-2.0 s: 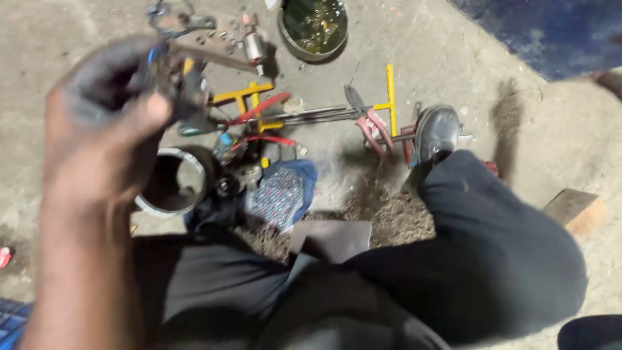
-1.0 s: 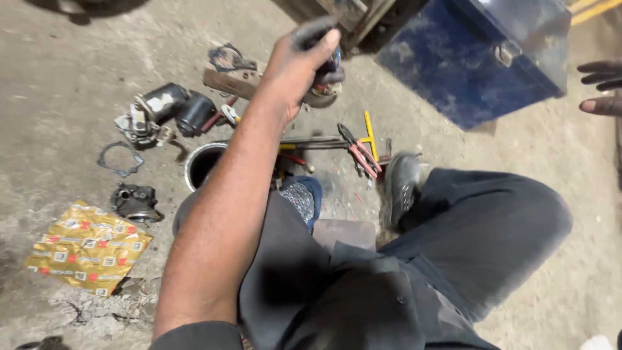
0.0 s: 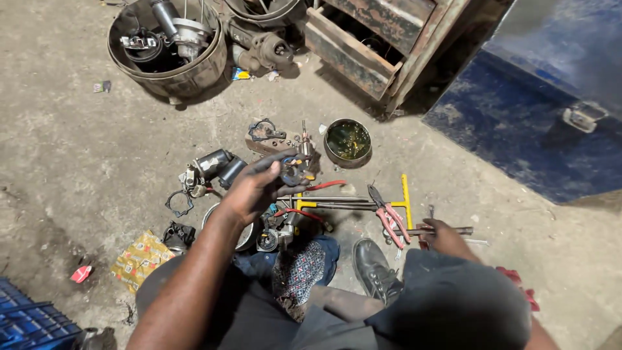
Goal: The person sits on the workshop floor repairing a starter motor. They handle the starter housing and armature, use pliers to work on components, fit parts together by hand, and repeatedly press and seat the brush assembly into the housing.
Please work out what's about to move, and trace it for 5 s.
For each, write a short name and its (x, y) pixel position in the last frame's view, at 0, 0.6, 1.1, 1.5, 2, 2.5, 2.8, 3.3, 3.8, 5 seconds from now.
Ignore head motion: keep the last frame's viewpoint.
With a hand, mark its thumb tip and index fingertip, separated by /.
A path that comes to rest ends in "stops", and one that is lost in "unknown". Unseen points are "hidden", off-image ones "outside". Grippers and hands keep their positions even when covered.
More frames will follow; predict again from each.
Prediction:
pink-handled pliers: (386, 214) (390, 209) (435, 168) (371, 198) (362, 195) (361, 196) (363, 198) (366, 197) (365, 197) (369, 203)
brush holder with red wire: (294, 172) (280, 183) (287, 176) (290, 180) (295, 187) (296, 189) (297, 192) (300, 195) (300, 195) (308, 201)
left hand: (280, 161)/(297, 151) (268, 177)/(281, 165) (274, 169)/(289, 153) (278, 176)/(292, 157) (290, 187)/(301, 164) (291, 192)/(303, 168) (293, 196)/(305, 173) (296, 197)/(307, 175) (295, 195)/(305, 175) (298, 190)/(314, 185)
right hand: (422, 237)/(426, 221) (394, 231)/(404, 218) (446, 195)/(438, 190) (418, 228)/(386, 201) (404, 219)/(379, 193) (410, 217)/(389, 192) (415, 215)/(394, 192) (414, 205)/(404, 188) (415, 209)/(402, 191) (409, 213)/(397, 199)

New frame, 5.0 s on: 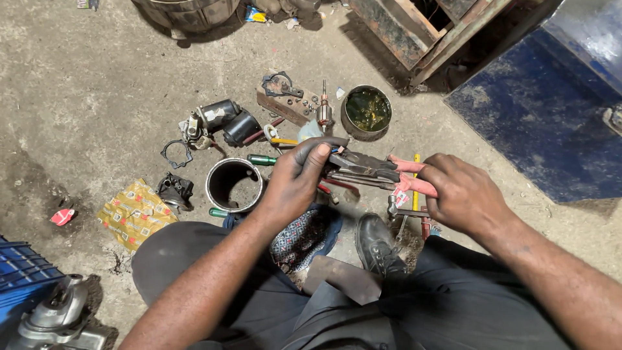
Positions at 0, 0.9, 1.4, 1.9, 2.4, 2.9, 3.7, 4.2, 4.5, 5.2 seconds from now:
pink-handled pliers: (392, 171) (391, 169) (393, 161) (391, 163) (408, 154) (445, 207) (370, 214) stops
brush holder with red wire: (333, 160) (332, 165) (329, 163) (331, 164) (324, 160) (316, 164) (338, 165) (342, 168) (345, 168) (348, 167)
left hand: (326, 147)/(340, 145) (329, 145)/(341, 151) (316, 141)/(337, 147) (321, 144)/(339, 142) (307, 140)/(328, 138) (298, 142)/(323, 143) (325, 149)/(350, 146) (332, 154)/(354, 151) (337, 154)/(357, 154) (339, 153)/(355, 142)
right hand: (431, 185)/(420, 169) (428, 178)/(425, 165) (429, 171)/(419, 156) (429, 177)/(409, 159) (446, 173)/(420, 151) (465, 225)/(466, 221) (350, 173)/(351, 151) (350, 172)/(351, 151) (352, 169)/(350, 150) (356, 164)/(363, 154)

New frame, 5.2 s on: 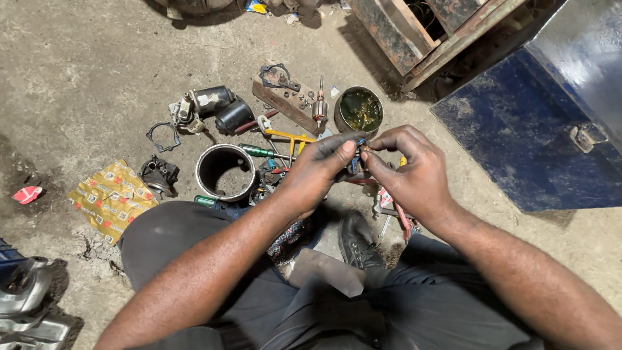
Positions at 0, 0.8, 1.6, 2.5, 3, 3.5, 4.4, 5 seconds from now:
brush holder with red wire: (357, 159) (358, 160) (353, 169) (357, 175) (352, 171) (342, 172) (341, 176) (347, 164)
small copper wire piece: hidden (366, 147) (360, 153) (362, 156) (357, 158) (361, 156) (357, 160) (362, 157)
left hand: (352, 144)/(365, 136) (357, 149)/(365, 132) (354, 154)/(354, 150) (359, 161)/(357, 154) (349, 166)/(348, 155) (357, 160)/(359, 158) (355, 164)/(355, 168) (363, 183)/(345, 148)
right hand: (369, 156)/(377, 148) (368, 155)/(369, 144) (364, 159)/(368, 148) (367, 160)/(370, 150) (363, 162)/(364, 153) (365, 158)/(368, 149) (361, 165)/(364, 156) (366, 162)/(368, 156)

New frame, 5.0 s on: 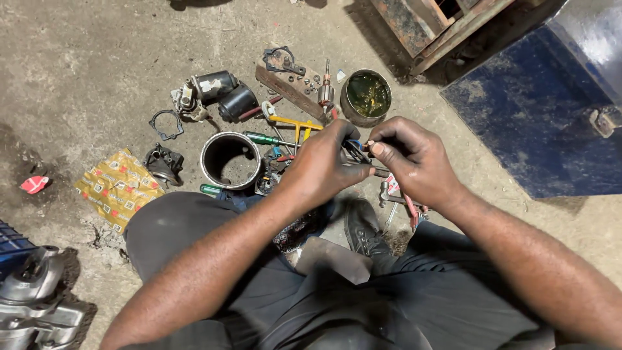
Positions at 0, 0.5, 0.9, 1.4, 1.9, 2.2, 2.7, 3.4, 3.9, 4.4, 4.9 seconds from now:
brush holder with red wire: (354, 151) (354, 153) (355, 157) (359, 165) (334, 155) (329, 157) (349, 177) hidden hidden (384, 155) (384, 155)
small copper wire piece: (369, 144) (362, 152) (362, 154) (364, 150) (393, 138) (410, 155) (421, 156) (436, 130) (439, 116) (462, 97) (472, 83)
left hand: (370, 171)/(351, 135) (357, 178)/(348, 101) (354, 186)/(354, 110) (362, 174)/(368, 135) (343, 157)/(345, 137) (337, 154)/(339, 142) (352, 173)/(352, 166) (434, 138)/(432, 125) (433, 122)/(438, 115) (452, 105)/(453, 96) (466, 88)/(462, 73)
right hand: (373, 149)/(375, 143) (365, 164)/(364, 143) (365, 162)/(364, 154) (371, 156)/(369, 148) (397, 139)/(392, 139) (415, 157)/(408, 158) (427, 157)/(421, 155) (442, 134)/(440, 132) (448, 113)/(440, 110) (469, 107)/(477, 93) (480, 85)/(483, 74)

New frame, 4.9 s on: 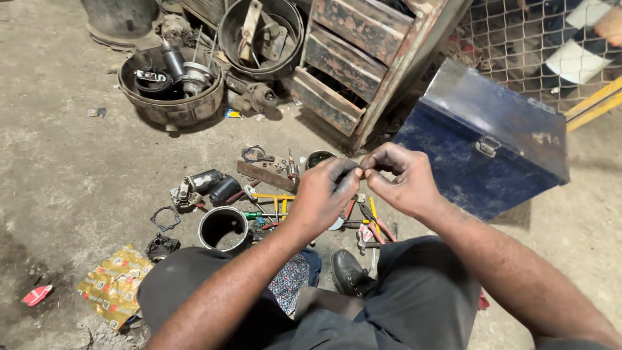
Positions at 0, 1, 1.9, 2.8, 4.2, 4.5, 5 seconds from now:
small copper wire piece: (363, 171) (327, 193) (309, 209) (302, 218) (288, 214) (281, 211) (266, 215)
left hand: (356, 175)/(353, 167) (324, 195)/(324, 194) (299, 212)/(300, 208) (300, 222)/(294, 222) (284, 221)/(280, 212) (281, 218)/(278, 211) (269, 216)/(263, 214)
right hand: (370, 171)/(369, 165) (330, 196)/(328, 188) (321, 208)/(316, 193) (309, 221)/(307, 215) (298, 213)/(294, 211) (320, 207)/(313, 198) (399, 249)/(397, 242)

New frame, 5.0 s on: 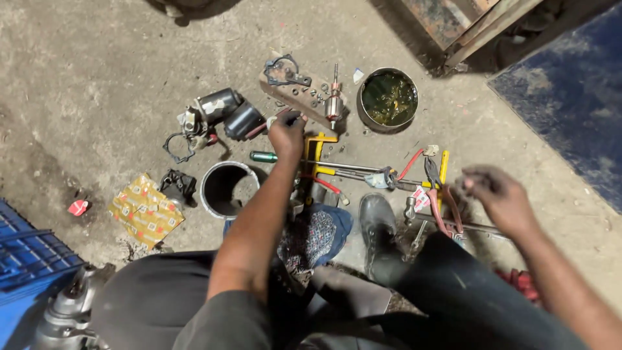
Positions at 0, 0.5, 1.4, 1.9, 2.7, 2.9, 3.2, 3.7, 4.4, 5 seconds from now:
pink-handled pliers: (439, 193) (439, 193) (472, 177) (433, 180) (308, 215) (301, 237) (288, 247) (288, 244) (282, 241) (281, 235)
small copper wire piece: (302, 116) (305, 100) hidden hidden hidden hidden hidden hidden hidden hidden
left hand: (305, 117)/(299, 114) (305, 101)/(300, 98) (304, 128)/(301, 118) (267, 229)/(262, 230) (268, 211)/(257, 209) (265, 211)/(258, 209) (261, 215)/(261, 215) (263, 218)/(261, 218) (266, 219)/(267, 217) (267, 219)/(267, 217)
right hand: (468, 183)/(467, 172) (460, 215)/(456, 209) (463, 217)/(472, 207) (432, 205)/(449, 196) (354, 221)/(351, 221) (344, 248)/(363, 250) (334, 260)/(333, 265) (330, 259)/(329, 262) (323, 260)/(325, 262) (318, 251)/(315, 255)

